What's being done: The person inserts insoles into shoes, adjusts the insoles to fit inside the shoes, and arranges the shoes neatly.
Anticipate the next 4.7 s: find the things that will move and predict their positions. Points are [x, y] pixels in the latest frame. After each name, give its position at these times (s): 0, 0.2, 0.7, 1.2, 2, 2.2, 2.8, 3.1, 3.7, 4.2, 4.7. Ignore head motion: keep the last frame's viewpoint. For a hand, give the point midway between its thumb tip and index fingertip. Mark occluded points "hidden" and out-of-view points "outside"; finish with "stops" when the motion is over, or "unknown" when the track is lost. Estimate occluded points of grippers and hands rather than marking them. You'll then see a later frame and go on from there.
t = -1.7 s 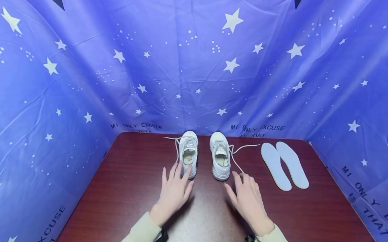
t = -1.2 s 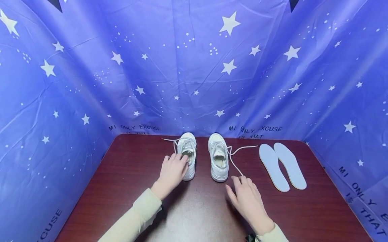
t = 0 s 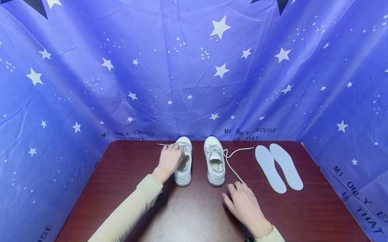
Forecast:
white sneaker: [183, 161] [183, 161] [182, 168] [182, 182] [185, 197] [186, 200] [196, 214] stops
left hand: [185, 153] [185, 153] [184, 156] [180, 168] [180, 188] [181, 192] [192, 206] [197, 207] stops
right hand: [232, 193] [232, 194] [232, 196] [233, 198] [235, 201] [235, 201] [237, 200] [238, 200] [240, 200] [247, 196] [254, 188]

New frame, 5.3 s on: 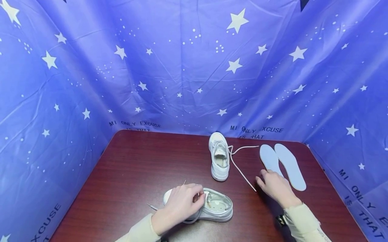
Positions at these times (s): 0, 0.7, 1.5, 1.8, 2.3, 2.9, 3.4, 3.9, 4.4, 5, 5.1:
white insole: [273, 167] [274, 167] [274, 167] [274, 168] [273, 169] [274, 170] [273, 174] [268, 179] [259, 181] [256, 184] [257, 184]
left hand: [206, 199] [210, 199] [211, 199] [211, 199] [211, 200] [210, 200] [211, 200] [210, 199] [210, 197] [203, 189] [203, 189]
right hand: [265, 179] [279, 165] [277, 164] [278, 165] [278, 165] [278, 169] [278, 173] [272, 179] [264, 180] [260, 183] [260, 182]

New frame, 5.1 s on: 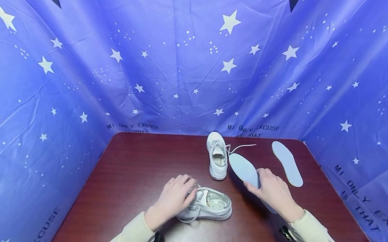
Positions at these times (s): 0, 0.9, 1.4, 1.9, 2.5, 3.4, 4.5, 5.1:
white insole: [254, 182] [250, 181] [247, 181] [244, 184] [244, 188] [243, 189] [245, 191] [247, 190]
left hand: [201, 188] [196, 179] [196, 180] [206, 194] [215, 206] [210, 208] [208, 200] [207, 199]
right hand: [257, 180] [253, 178] [250, 180] [248, 183] [248, 187] [247, 185] [245, 187] [246, 189]

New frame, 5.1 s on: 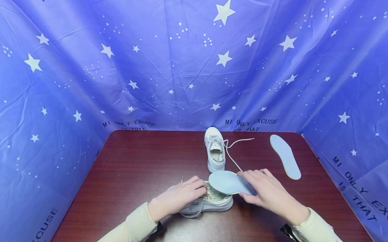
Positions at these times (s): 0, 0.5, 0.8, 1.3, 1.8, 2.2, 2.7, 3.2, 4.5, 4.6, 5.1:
white insole: [245, 186] [247, 187] [246, 187] [244, 187] [238, 187] [231, 189] [225, 191] [224, 191] [217, 193] stops
right hand: [243, 185] [245, 189] [243, 189] [238, 190] [234, 190] [227, 192] [221, 192] [233, 190] [226, 194] [227, 194] [234, 194]

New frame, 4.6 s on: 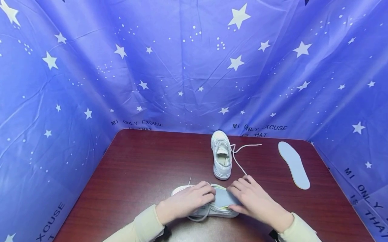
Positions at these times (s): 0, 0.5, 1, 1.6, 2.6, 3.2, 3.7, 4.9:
right hand: [233, 200] [241, 200] [242, 199] [239, 198] [234, 199] [230, 201] [230, 202] [243, 201]

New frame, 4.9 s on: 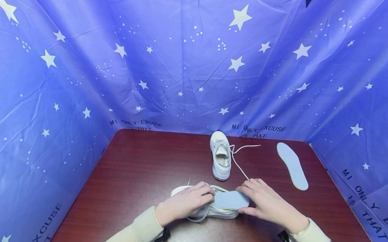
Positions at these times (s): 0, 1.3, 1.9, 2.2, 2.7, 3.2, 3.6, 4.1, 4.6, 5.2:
white insole: [216, 200] [214, 200] [212, 200] [212, 200] [211, 200] stops
right hand: [242, 202] [234, 200] [231, 201] [230, 202] [229, 202] [232, 207] [237, 204] [238, 206] [235, 203] [234, 206]

